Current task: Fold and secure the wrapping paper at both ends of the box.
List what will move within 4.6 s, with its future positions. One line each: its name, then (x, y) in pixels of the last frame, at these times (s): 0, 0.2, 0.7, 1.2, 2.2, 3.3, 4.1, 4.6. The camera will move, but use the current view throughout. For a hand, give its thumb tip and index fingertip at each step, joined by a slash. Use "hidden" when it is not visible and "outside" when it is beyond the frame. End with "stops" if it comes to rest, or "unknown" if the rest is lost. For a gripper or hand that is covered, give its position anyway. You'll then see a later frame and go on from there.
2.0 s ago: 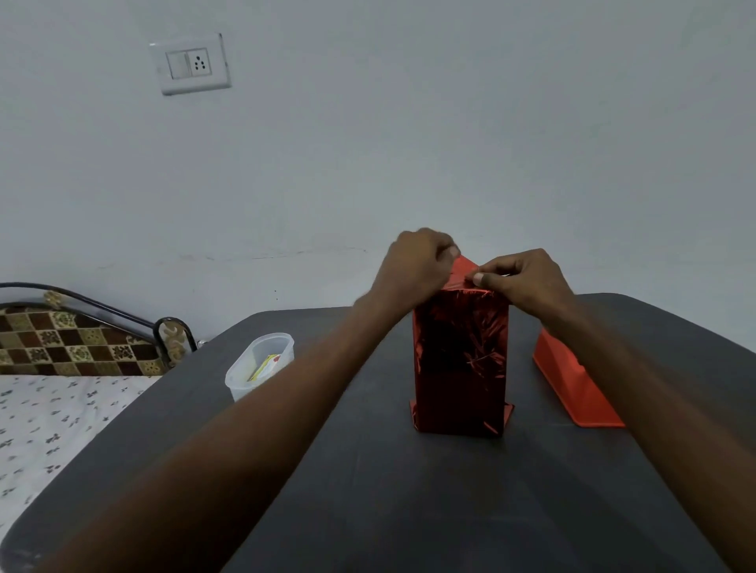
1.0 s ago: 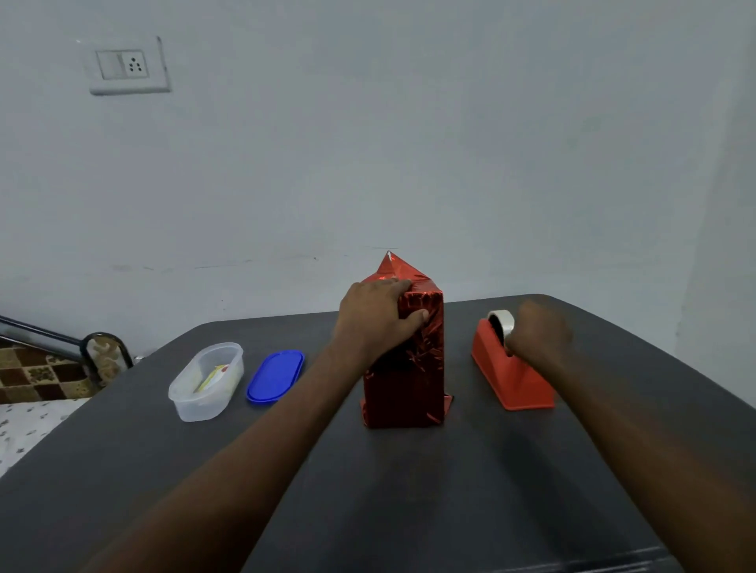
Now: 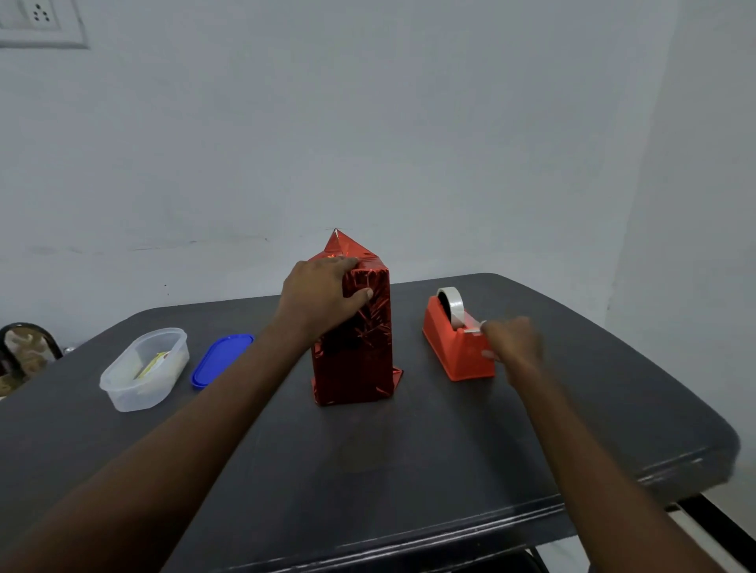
piece of clear tape: hidden (478, 345) (475, 333) (371, 252) hidden hidden hidden hidden
right hand: (482, 327)/(484, 335) (482, 340)/(479, 356) (475, 335)/(469, 343) (370, 244)/(387, 257) (357, 262)/(368, 272) (378, 259)/(372, 272) (465, 325)/(474, 323) (483, 340)/(479, 349)

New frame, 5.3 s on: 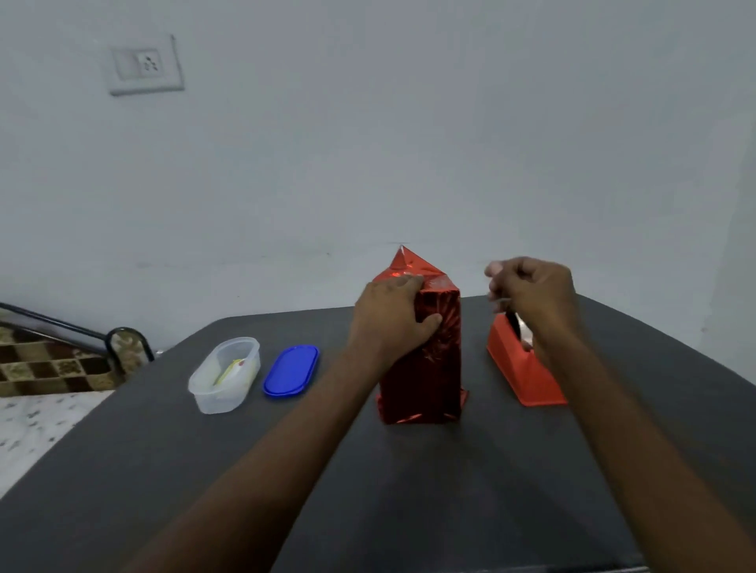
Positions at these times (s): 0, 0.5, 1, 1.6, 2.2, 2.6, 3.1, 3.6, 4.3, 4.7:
piece of clear tape: (490, 273) (423, 267) (418, 263) hidden hidden hidden hidden hidden hidden hidden
left hand: (440, 312)/(420, 270) (404, 266)/(411, 270) (415, 263)/(409, 265) (402, 274)/(377, 274) (393, 283)/(374, 271) (390, 282)/(382, 282) (383, 263)/(384, 280) (409, 268)/(409, 260) (417, 266)/(412, 271) (418, 279)/(412, 281)
right hand: (495, 268)/(491, 280) (425, 259)/(428, 274) (425, 256)/(425, 270) (427, 260)/(422, 267) (412, 269)/(410, 274) (405, 283)/(402, 273) (402, 302)/(418, 291) (448, 300)/(434, 284) (440, 272)/(437, 283) (445, 277)/(430, 275)

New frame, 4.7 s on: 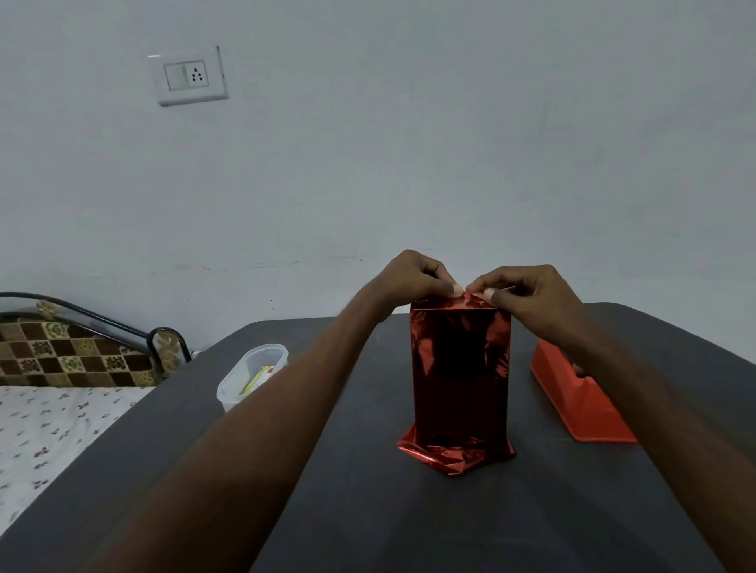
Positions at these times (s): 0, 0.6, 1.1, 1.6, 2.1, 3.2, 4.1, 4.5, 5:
piece of clear tape: hidden hidden hidden hidden hidden (615, 413) (466, 283) (459, 288) hidden
left hand: (457, 293)/(450, 294) (435, 252)/(448, 259) (465, 311)/(455, 285) (465, 308)/(453, 283) (466, 308)/(455, 283) (466, 309)/(453, 285) (464, 309)/(448, 282) (465, 309)/(449, 282) (454, 280)/(441, 320)
right hand: (488, 292)/(471, 290) (490, 292)/(473, 290) (491, 291)/(473, 289) (580, 348)/(588, 348) (615, 371)/(618, 376) (610, 415)/(613, 423) (464, 279)/(471, 284) (459, 285)/(473, 288) (457, 288)/(477, 298)

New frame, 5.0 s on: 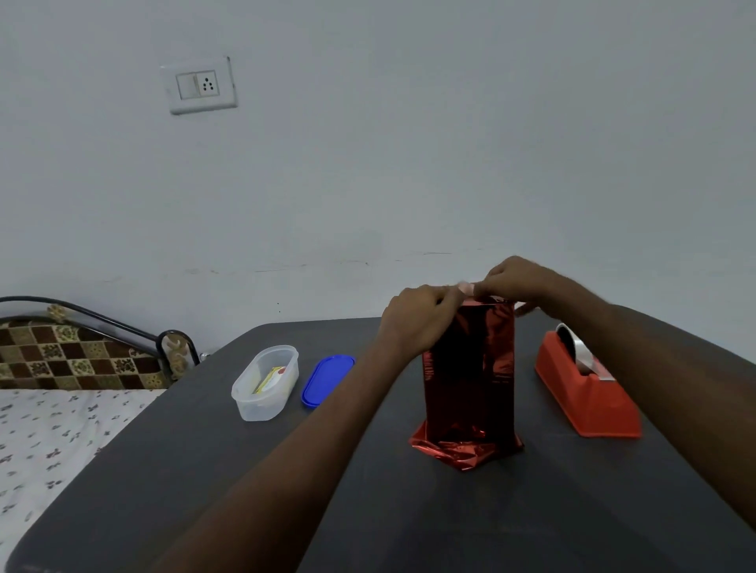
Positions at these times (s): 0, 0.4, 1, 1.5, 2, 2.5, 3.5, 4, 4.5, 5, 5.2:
box wrapped in red foil paper: (469, 377) (470, 377) (469, 376) (470, 374) (447, 355) (444, 353) (475, 345) stops
left hand: (463, 282)/(451, 320) (458, 297)/(459, 295) (469, 289)/(445, 295) (429, 305)/(444, 320) (458, 332)/(433, 326) (455, 299)/(453, 257) (473, 296)/(462, 272) (432, 267)/(438, 256) (432, 230)/(430, 228) (482, 216)/(461, 222) (540, 254)/(497, 250)
right hand: (465, 290)/(484, 299) (470, 291)/(472, 303) (478, 288)/(474, 300) (487, 286)/(476, 293) (471, 285)/(474, 241) (474, 371)/(473, 328) (497, 350)/(497, 318) stops

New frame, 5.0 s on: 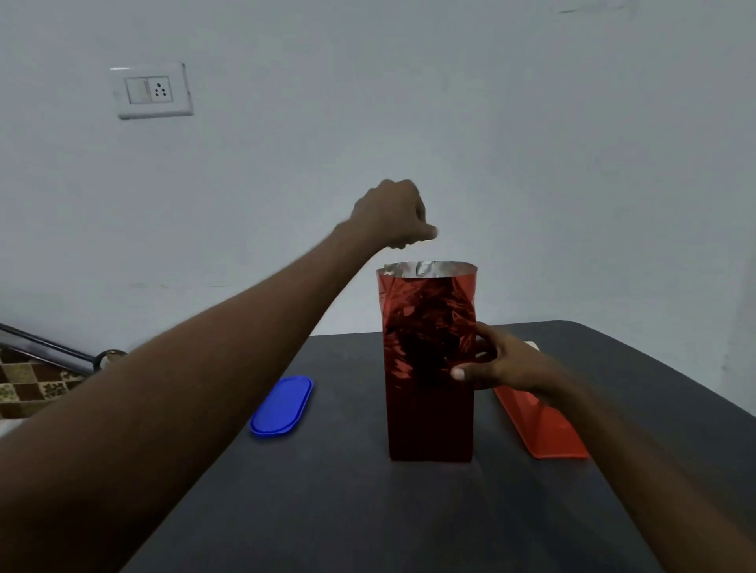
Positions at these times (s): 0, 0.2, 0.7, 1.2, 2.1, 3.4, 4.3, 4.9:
left hand: (433, 236)/(413, 241) (489, 275)/(448, 271) (489, 301)/(454, 278) (475, 290)/(461, 287) (402, 240)/(410, 239) (401, 307)/(403, 306) (423, 307)/(413, 310) (428, 322)/(418, 310)
right hand: (454, 375)/(451, 334) (453, 377)/(450, 336) (452, 363)/(452, 327) (456, 353)/(451, 322) (460, 344)/(453, 315) (427, 300)/(414, 272) (444, 358)/(446, 349) (466, 325)/(465, 310)

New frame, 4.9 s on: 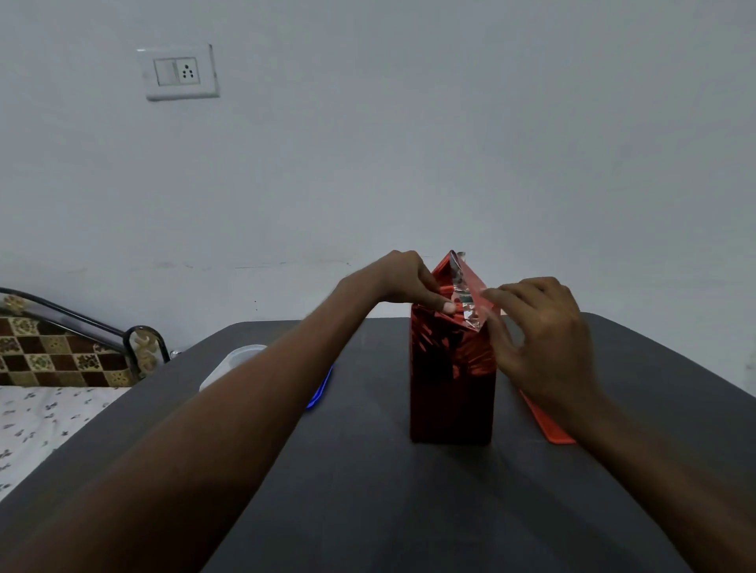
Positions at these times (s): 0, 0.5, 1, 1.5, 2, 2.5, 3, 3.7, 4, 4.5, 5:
piece of clear tape: hidden hidden hidden (585, 394) (583, 415) (444, 268) (451, 293) hidden hidden hidden hidden
right hand: (492, 308)/(492, 294) (560, 364)/(572, 355) (582, 377)/(588, 383) (591, 399)/(593, 407) (583, 415)/(583, 422) (450, 266)/(450, 271) (452, 293)/(465, 283) (442, 285)/(484, 273) (476, 300)/(483, 304) (459, 295)/(468, 307) (439, 299)/(465, 310)

